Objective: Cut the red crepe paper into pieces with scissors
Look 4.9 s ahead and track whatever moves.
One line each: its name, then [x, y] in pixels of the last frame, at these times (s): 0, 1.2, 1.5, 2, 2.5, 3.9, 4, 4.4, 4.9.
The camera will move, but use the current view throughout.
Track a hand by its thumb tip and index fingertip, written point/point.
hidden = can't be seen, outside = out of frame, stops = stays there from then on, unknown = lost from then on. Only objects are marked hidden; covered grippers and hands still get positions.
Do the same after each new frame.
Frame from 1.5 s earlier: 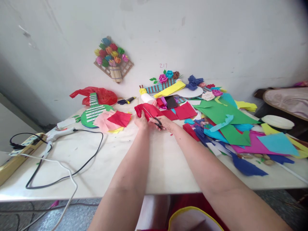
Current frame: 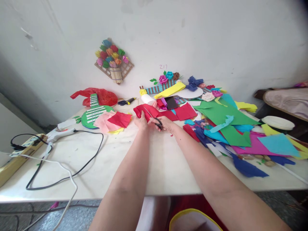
black-handled scissors: [155, 120] [155, 120] [155, 120] [157, 121] [162, 121] [160, 119] stops
right hand: [150, 119]/[153, 125] [149, 120]/[154, 124] [149, 121]/[153, 124] [152, 119]/[155, 125] [158, 119]/[161, 124] [154, 118]/[158, 122] stops

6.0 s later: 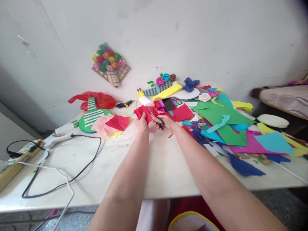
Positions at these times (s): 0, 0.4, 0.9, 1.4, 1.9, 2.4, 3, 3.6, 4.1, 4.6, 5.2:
black-handled scissors: [157, 120] [157, 120] [156, 119] [157, 120] [164, 121] [160, 116] [156, 116] [156, 118] [156, 118] [154, 119] [153, 121]
red crepe paper piece: [145, 114] [146, 113] [145, 113] [145, 113] [143, 116] [148, 114] [148, 116] [147, 118] [148, 121] stops
right hand: [152, 118]/[155, 123] [152, 118]/[155, 123] [151, 119]/[155, 122] [152, 120]/[156, 124] [163, 121]/[164, 125] [153, 116]/[157, 116] [151, 119]/[154, 115] [152, 122]/[154, 116] [151, 123]/[154, 118] [151, 125]/[153, 119] [151, 126]/[150, 121]

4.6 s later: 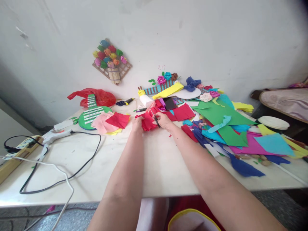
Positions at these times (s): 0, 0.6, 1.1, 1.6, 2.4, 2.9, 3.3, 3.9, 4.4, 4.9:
black-handled scissors: [155, 118] [153, 119] [153, 119] [153, 117] [153, 118] [157, 121] [159, 123] [156, 122] [155, 122] [153, 121]
right hand: [152, 123]/[154, 118] [151, 124]/[151, 119] [151, 124]/[151, 118] [151, 122]/[151, 117] [147, 123]/[150, 119] [154, 122]/[157, 125] [156, 124]/[159, 128] [152, 124]/[157, 126] [148, 124]/[154, 125] [148, 124]/[153, 125]

